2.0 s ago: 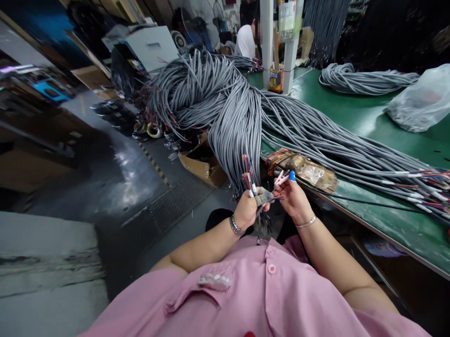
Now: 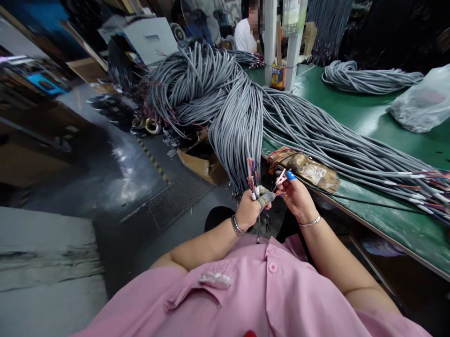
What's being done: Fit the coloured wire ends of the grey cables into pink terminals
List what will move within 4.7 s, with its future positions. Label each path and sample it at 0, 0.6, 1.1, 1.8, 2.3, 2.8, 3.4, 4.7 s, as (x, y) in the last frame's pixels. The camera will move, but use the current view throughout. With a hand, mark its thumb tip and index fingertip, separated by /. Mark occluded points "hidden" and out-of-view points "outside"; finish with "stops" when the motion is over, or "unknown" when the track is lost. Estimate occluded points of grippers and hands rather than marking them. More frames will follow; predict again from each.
left hand: (274, 195)/(271, 201) (274, 198)/(269, 205) (274, 199)/(269, 205) (277, 206)/(270, 211) (276, 206)/(270, 212) (273, 199)/(269, 210) stops
right hand: (291, 173)/(282, 177) (277, 191)/(275, 191) (278, 193)/(278, 192) (272, 197)/(273, 199) (270, 198)/(270, 198) (273, 197)/(272, 197) (271, 195)/(271, 197) (272, 195)/(275, 193)

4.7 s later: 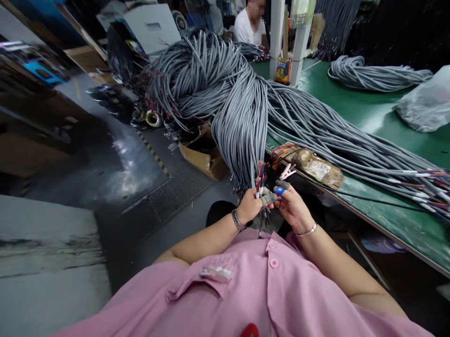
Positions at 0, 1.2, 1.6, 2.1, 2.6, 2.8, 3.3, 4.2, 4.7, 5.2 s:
bunch of grey cables with coloured wire ends: (259, 190) (261, 178) (262, 179) (258, 185) (261, 182) (262, 181) (261, 182) (262, 182) (259, 185) (262, 183)
left hand: (277, 196)/(272, 204) (279, 182)/(275, 189) (280, 183)/(275, 192) (276, 187)/(271, 194) (280, 182)/(275, 190) (281, 180)/(276, 189) (279, 179)/(275, 189) (283, 183)/(278, 192) (277, 184)/(274, 194) (279, 181)/(276, 191)
right hand: (276, 190)/(279, 188) (299, 166)/(285, 173) (301, 167)/(287, 174) (297, 167)/(286, 172) (299, 168)/(286, 175) (297, 167)/(287, 173) (297, 165)/(288, 171) (298, 166)/(289, 172) (297, 167)/(287, 172) (293, 167)/(287, 171)

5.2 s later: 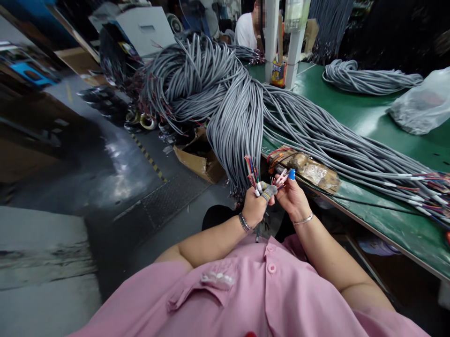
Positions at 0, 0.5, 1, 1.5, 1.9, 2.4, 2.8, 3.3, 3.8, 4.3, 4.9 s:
bunch of grey cables with coloured wire ends: (257, 189) (257, 189) (255, 190) (258, 188) (254, 192) (254, 187) (252, 192) (258, 197) (248, 191) (249, 192) (252, 192)
left hand: (275, 186)/(271, 196) (275, 187)/(272, 197) (276, 190)/(273, 200) (277, 189)/(273, 198) (272, 192)/(269, 202) (272, 185)/(269, 193) (268, 190)/(267, 201) (276, 202)/(270, 211) (266, 190)/(265, 197) (268, 191)/(266, 201) (270, 193)/(269, 205)
right hand: (289, 171)/(283, 176) (293, 172)/(282, 178) (292, 171)/(282, 177) (292, 170)/(283, 177) (294, 173)/(283, 177) (292, 172)/(282, 177) (277, 192)/(275, 190) (274, 194)/(275, 196) (274, 194)/(274, 196) (281, 191)/(279, 195) (276, 193)/(277, 195)

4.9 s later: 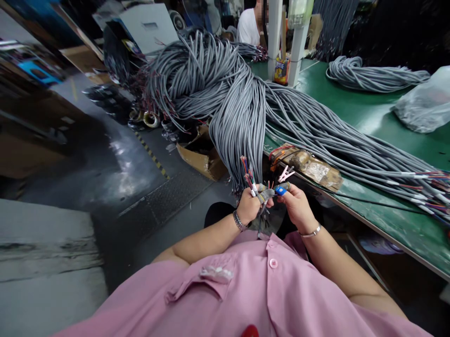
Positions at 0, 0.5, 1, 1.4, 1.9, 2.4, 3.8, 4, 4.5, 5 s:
left hand: (272, 190)/(271, 201) (274, 194)/(270, 202) (272, 190)/(268, 199) (272, 192)/(269, 202) (273, 194)/(269, 201) (270, 189)/(267, 199) (269, 187)/(265, 195) (274, 185)/(269, 193) stops
right hand: (278, 189)/(279, 192) (275, 189)/(276, 195) (281, 189)/(277, 194) (287, 184)/(280, 191) (278, 189)/(279, 192) (275, 190)/(276, 193) (294, 178)/(282, 183) (294, 172)/(284, 176) stops

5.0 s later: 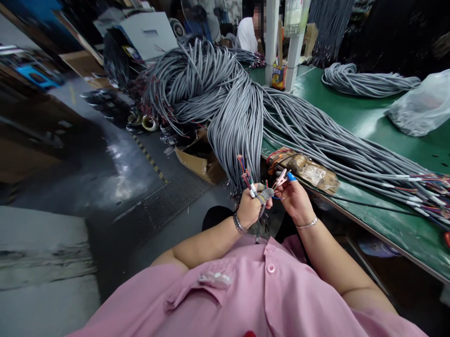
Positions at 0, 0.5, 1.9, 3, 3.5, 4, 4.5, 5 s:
right hand: (291, 174)/(283, 178) (292, 172)/(283, 179) (293, 175)/(286, 182) (295, 174)/(282, 178) (288, 174)/(284, 180) (288, 175)/(284, 177) (289, 175)/(283, 179) (274, 194)/(274, 193)

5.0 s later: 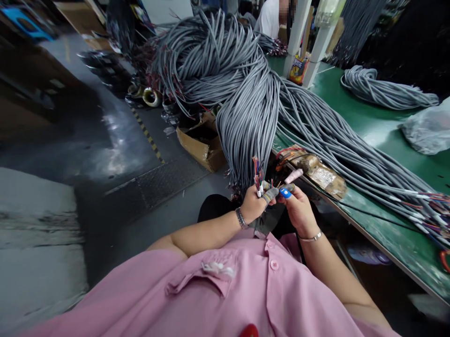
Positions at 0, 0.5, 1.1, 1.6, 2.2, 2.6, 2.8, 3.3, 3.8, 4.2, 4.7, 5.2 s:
bunch of grey cables with coloured wire ends: (259, 190) (263, 190) (264, 191) (262, 188) (270, 182) (264, 185) (258, 185) (262, 190) (256, 183) (262, 190) stops
left hand: (279, 191)/(273, 199) (283, 198)/(275, 204) (284, 198)/(276, 204) (284, 195)/(276, 201) (293, 189)/(282, 196) (285, 190)/(278, 196) (279, 188)/(272, 196) (284, 198)/(275, 204) (278, 186)/(271, 194) (283, 194)/(275, 199) stops
right hand: (283, 192)/(283, 191) (282, 193)/(281, 192) (284, 191)/(284, 194) (288, 189)/(287, 193) (305, 171)/(295, 179) (305, 180)/(292, 184) (290, 197)/(286, 192) (283, 193)/(282, 195) (290, 188)/(287, 191) (286, 190)/(286, 195) stops

